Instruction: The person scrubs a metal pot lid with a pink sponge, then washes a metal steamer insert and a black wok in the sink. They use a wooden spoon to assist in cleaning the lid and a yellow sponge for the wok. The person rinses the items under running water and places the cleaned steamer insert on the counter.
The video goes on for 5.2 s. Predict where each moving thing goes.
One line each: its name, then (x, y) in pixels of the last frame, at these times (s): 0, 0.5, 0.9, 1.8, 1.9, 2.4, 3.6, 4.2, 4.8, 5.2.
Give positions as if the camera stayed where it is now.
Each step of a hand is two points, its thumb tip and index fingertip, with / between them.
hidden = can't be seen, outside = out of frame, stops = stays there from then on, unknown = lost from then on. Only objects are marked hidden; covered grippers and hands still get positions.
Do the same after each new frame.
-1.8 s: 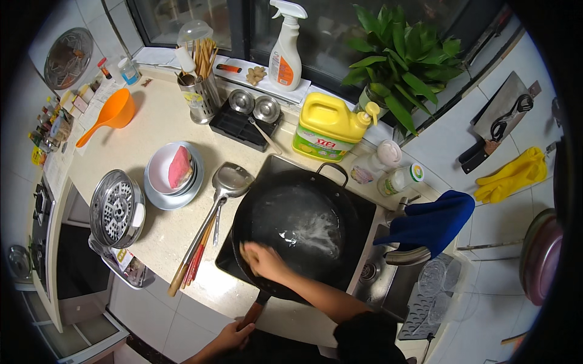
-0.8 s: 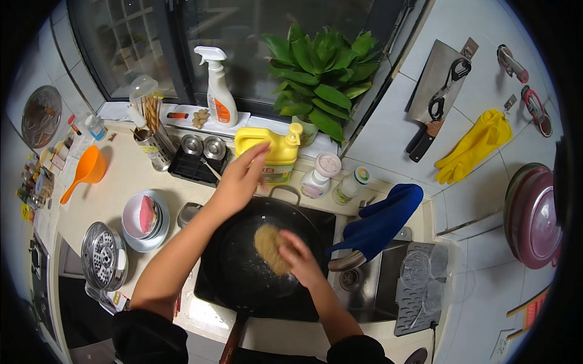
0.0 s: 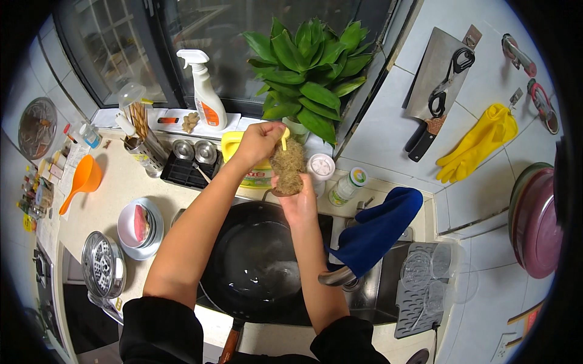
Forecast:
black wok with wooden handle: (258, 260) (258, 260) (263, 260) (253, 254) (253, 253) (251, 250) (265, 260) stops
yellow-brown scrubbing sponge: (288, 167) (260, 257) (241, 285) (234, 337) (234, 337) (236, 342) (254, 217) (212, 272) (211, 261) (210, 266)
left hand: (284, 126)/(286, 131) (227, 304)/(219, 312) (231, 348)/(243, 353) (238, 361)/(238, 356) (238, 361)/(238, 356) (240, 360)/(239, 352) (236, 343)/(243, 347) stops
right hand: (296, 172)/(288, 162) (268, 259)/(265, 245) (249, 286)/(245, 278) (238, 342)/(236, 326) (238, 343)/(235, 326) (242, 348)/(235, 330) (244, 228)/(251, 217) (216, 275)/(216, 267) (214, 262)/(211, 253) (216, 273)/(212, 262)

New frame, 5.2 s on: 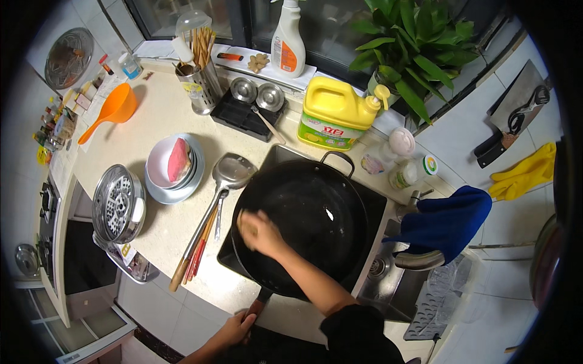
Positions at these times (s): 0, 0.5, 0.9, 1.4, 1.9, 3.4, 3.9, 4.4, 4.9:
yellow-brown scrubbing sponge: (245, 223) (258, 259) (286, 268) (294, 269) (292, 274) (271, 183) (304, 180) (290, 223) (252, 206)
left hand: (255, 316)/(255, 319) (256, 328)/(253, 319) (257, 328)/(255, 320) (258, 330)/(257, 323) (262, 331)/(260, 324) (253, 312)/(255, 325) stops
right hand: (250, 233)/(248, 219) (263, 269)/(261, 259) (288, 273)/(289, 269) (290, 272)/(292, 269) (306, 276)/(303, 268) (269, 203)/(272, 189) (301, 187)/(303, 176) (290, 245)/(288, 228) (258, 219)/(260, 207)

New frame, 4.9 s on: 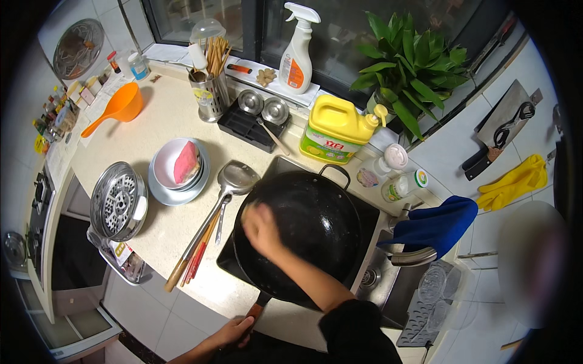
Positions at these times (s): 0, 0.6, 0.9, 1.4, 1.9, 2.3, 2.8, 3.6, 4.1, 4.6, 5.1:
yellow-brown scrubbing sponge: (251, 214) (259, 209) (254, 206) (292, 270) (319, 247) (342, 224) (323, 263) (273, 215) (294, 220) (266, 206) (316, 219)
left hand: (251, 317)/(252, 332) (254, 318)/(253, 333) (253, 319)/(252, 333) (253, 320)/(253, 332) (252, 320)/(253, 330) (251, 321)/(251, 330) (251, 320)/(250, 331) (248, 319)/(250, 333) (250, 321)/(251, 335) (242, 320)/(251, 338) (240, 320)/(248, 338)
right hand: (256, 227)/(259, 215) (264, 217)/(262, 209) (257, 215)/(256, 207) (296, 274)/(294, 262) (315, 258)/(315, 250) (340, 235)/(339, 229) (307, 275)/(310, 271) (278, 229)/(274, 221) (294, 232)/(293, 226) (269, 222)/(272, 212) (310, 229)/(308, 224)

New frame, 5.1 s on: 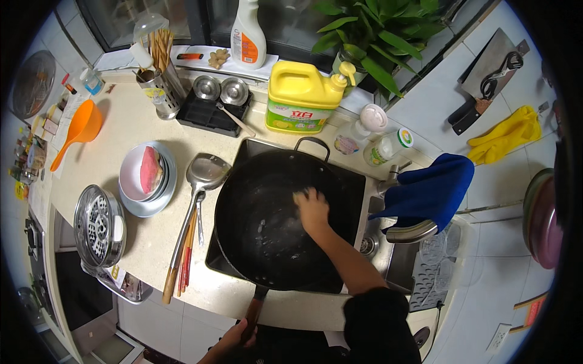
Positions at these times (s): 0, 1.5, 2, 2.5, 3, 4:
yellow-brown scrubbing sponge: (302, 197) (263, 254) (284, 244) (227, 228) (229, 212) (322, 225)
left hand: (244, 316)/(257, 332) (241, 314)/(253, 331) (240, 317)/(248, 324) (239, 314)/(247, 321) (242, 316)/(253, 323) (251, 328)/(256, 331)
right hand: (297, 208)/(295, 203) (273, 255)/(260, 252) (295, 254)/(285, 239) (236, 232)/(227, 219) (238, 217)/(231, 209) (317, 231)/(313, 222)

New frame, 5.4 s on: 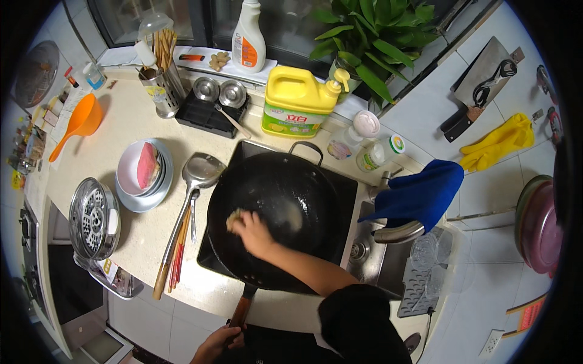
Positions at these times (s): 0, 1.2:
yellow-brown scrubbing sponge: (236, 220) (277, 227)
left hand: (238, 327)/(245, 328) (232, 316)/(246, 330)
right hand: (245, 232)/(240, 227) (274, 237)/(268, 231)

